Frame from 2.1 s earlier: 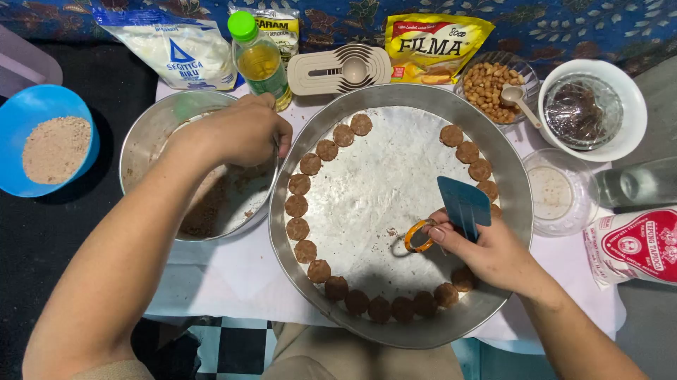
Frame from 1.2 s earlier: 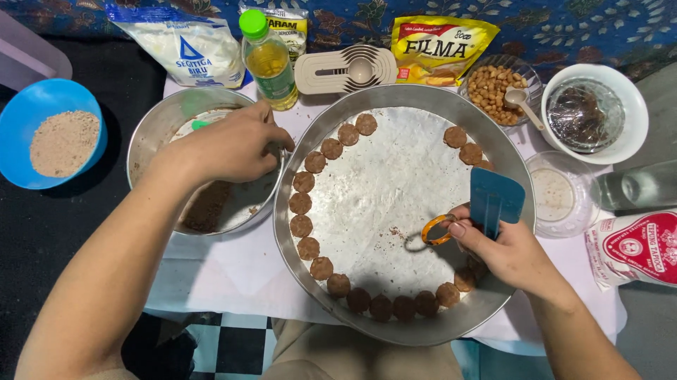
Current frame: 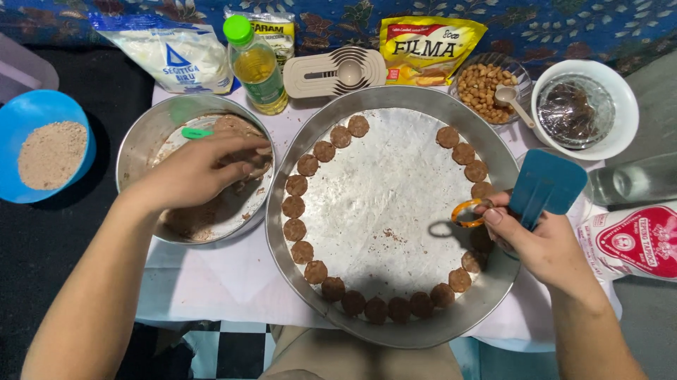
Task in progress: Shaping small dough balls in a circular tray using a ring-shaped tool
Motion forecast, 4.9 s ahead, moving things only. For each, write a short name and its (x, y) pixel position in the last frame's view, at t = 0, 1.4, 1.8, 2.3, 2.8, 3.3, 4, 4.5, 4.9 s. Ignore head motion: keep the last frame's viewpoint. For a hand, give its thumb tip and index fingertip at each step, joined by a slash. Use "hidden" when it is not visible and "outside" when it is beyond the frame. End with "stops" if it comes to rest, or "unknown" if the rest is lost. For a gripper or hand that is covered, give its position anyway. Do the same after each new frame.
orange ring cutter: (471, 212) (398, 172) (398, 172) (398, 172) (398, 172) (398, 172) (397, 175) (395, 179) (403, 157)
blue spatula: (537, 201) (619, 120) (617, 116) (608, 132) stops
left hand: (251, 168)/(272, 143) (350, 244)/(362, 226) (351, 246)/(362, 229) (374, 199)/(410, 199) (379, 246)/(382, 236) (382, 246)/(379, 247) (388, 175)/(395, 164) (394, 173)/(389, 168) (395, 161)/(391, 160)
right hand: (490, 213)/(488, 202) (610, 151)/(648, 110) (600, 158)/(629, 115) (448, 224)/(443, 180) (421, 220)/(430, 233) (408, 241)/(417, 248) (412, 175)/(412, 167) (407, 174)/(416, 165) (405, 161)/(402, 143)

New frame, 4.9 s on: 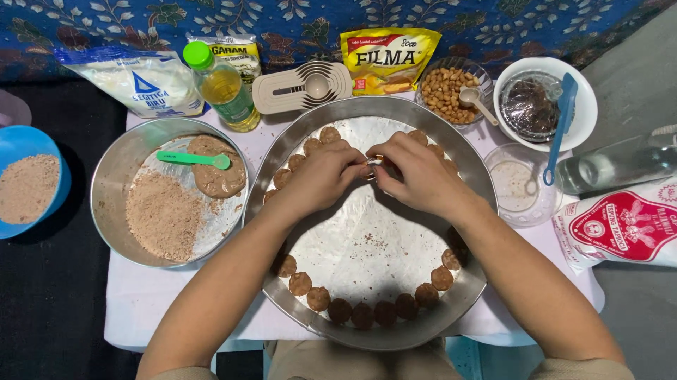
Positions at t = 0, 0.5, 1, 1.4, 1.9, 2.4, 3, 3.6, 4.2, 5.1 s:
left hand: (366, 169)/(363, 169) (367, 168)/(364, 169) (365, 165)/(362, 169) (374, 167)/(378, 169) (372, 160)/(375, 165) (373, 163)/(374, 173) (374, 163)/(373, 174) (376, 165)/(372, 172) (359, 170)/(358, 170) (370, 194)/(374, 152)
right hand: (375, 169)/(371, 152) (393, 144)/(395, 153) (385, 178)/(379, 160) (395, 149)/(392, 160) (390, 154)/(387, 159) (381, 164)/(374, 156) (387, 161)/(377, 152) (387, 164)/(387, 156) (398, 162)/(394, 159) (452, 161)/(436, 138)

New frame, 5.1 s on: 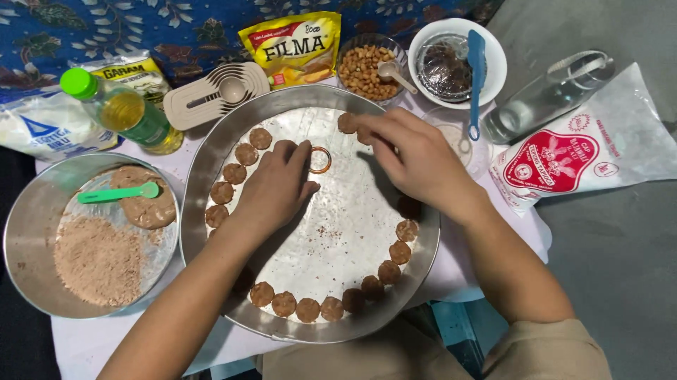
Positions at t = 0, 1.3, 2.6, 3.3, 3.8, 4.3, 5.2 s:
blue spatula: (476, 82) (495, 85) (501, 90) (477, 129) (485, 73) (476, 68) (476, 70)
right hand: (372, 137)/(350, 119) (465, 162)/(455, 148) (471, 140)/(476, 105) (473, 147)/(460, 140) (479, 123)/(472, 111) (460, 119)/(469, 83) (465, 176)/(455, 167)

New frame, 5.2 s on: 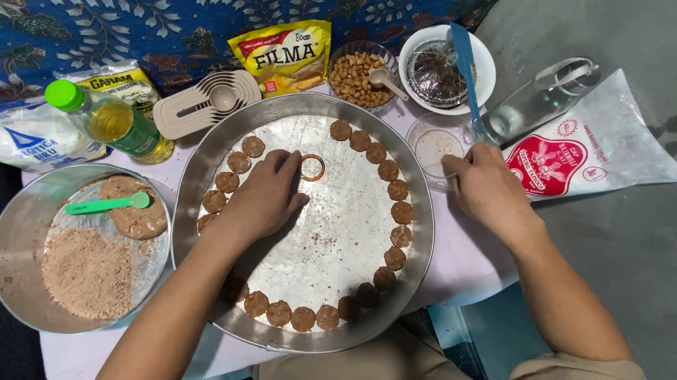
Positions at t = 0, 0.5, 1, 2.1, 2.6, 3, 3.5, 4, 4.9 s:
left hand: (303, 197)/(298, 155) (301, 196)/(300, 161) (305, 185)/(307, 153) stops
right hand: (457, 181)/(447, 171) (340, 170)/(318, 158) (331, 172)/(313, 164) (333, 188)/(311, 180) (333, 184)/(311, 171) (334, 175)/(307, 168) (330, 172)/(317, 168) (335, 194)/(307, 179) (329, 174)/(319, 177)

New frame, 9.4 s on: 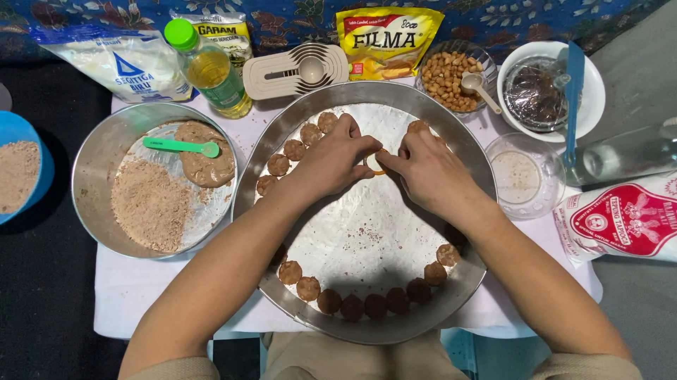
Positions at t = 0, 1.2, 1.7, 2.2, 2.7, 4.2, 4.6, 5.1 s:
small beige measuring spoon: (480, 91) (480, 91) (480, 91) (480, 91) (480, 91) (472, 97) (484, 91) (417, 134)
right hand: (401, 167)/(384, 162) (397, 184)/(374, 173) (403, 182)/(385, 168) (398, 170)/(380, 165) (398, 177)/(384, 174) (484, 111)/(478, 105) (504, 96)/(500, 89) (444, 138)/(436, 128)

